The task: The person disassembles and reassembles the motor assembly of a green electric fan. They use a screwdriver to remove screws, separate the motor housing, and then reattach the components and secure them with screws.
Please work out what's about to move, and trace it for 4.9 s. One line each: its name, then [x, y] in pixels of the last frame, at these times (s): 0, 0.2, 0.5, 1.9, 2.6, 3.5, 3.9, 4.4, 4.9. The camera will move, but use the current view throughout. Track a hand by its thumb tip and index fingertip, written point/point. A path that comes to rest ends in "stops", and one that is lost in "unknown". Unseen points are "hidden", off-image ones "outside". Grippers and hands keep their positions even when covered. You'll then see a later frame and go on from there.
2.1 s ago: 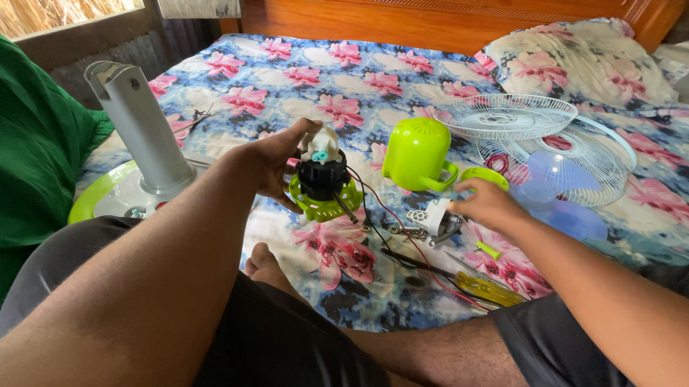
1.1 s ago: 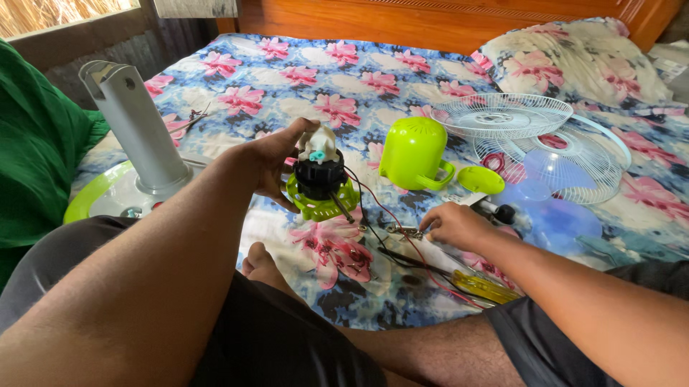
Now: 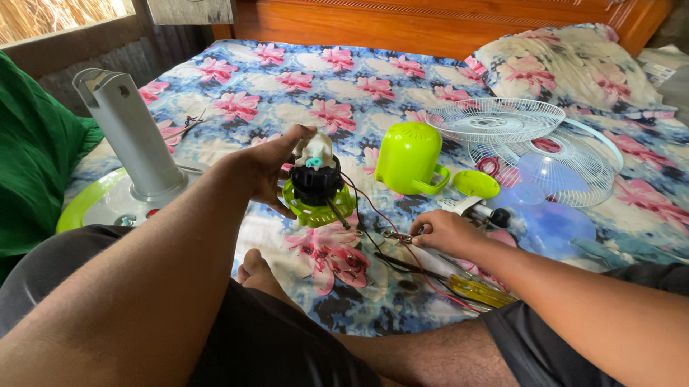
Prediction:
fan motor assembly with green plate and white gearbox: [317, 183] [318, 183] [318, 183] [318, 183] [318, 184] [323, 190] [329, 194] [336, 205] [344, 220]
left hand: [313, 131]/[313, 165] [313, 131]/[313, 163] [315, 131]/[314, 164] [313, 132]/[313, 165] [314, 132]/[315, 166] [321, 136]/[324, 150] [324, 148]/[314, 166] [337, 170]/[315, 178] [364, 198]/[323, 188]
right hand: [418, 244]/[415, 234] [418, 232]/[418, 229] [427, 214]/[428, 217] [423, 224]/[419, 224] [424, 214]/[422, 224] [417, 214]/[414, 218] [362, 253]/[359, 242] [379, 250]/[375, 248] [385, 186]/[380, 184]

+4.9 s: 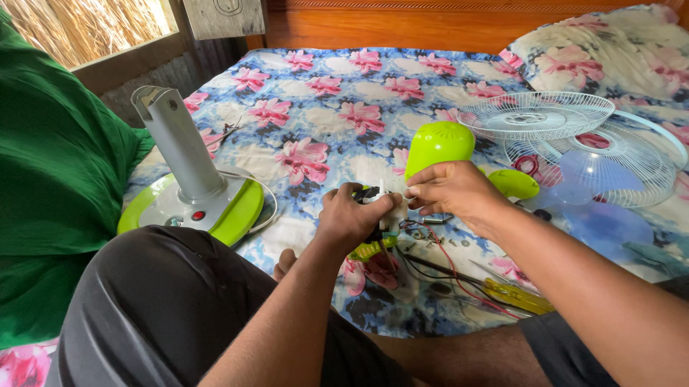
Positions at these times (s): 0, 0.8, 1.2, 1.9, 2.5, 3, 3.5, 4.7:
small silver screwdriver: [497, 276] [497, 276] [497, 276] [497, 276] [497, 276] [495, 276] [460, 224] [436, 196]
left hand: [396, 202]/[355, 192] [399, 203]/[357, 192] [397, 204]/[357, 193] [400, 204]/[355, 192] [402, 202]/[360, 194] [398, 201]/[355, 191] [399, 201]/[354, 187] [402, 202]/[380, 188]
right hand: [417, 190]/[411, 188] [396, 193]/[394, 191] [396, 190]/[392, 191] [398, 190]/[394, 192] [465, 177]/[459, 179] [517, 286]/[519, 280] [462, 227]/[468, 233] [444, 206]/[439, 190]

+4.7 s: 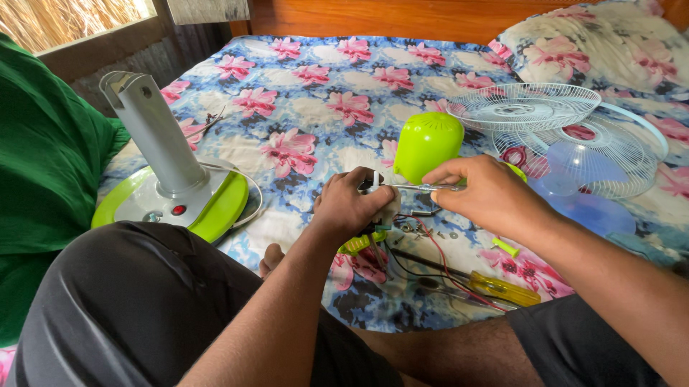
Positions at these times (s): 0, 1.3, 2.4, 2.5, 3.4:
small silver screwdriver: [428, 187] [395, 161] [436, 158] [445, 155] [520, 178]
right hand: [436, 197]/[431, 181] [389, 182]/[388, 175] [411, 170]/[411, 167] [419, 167]/[422, 163] [490, 186]/[486, 192]

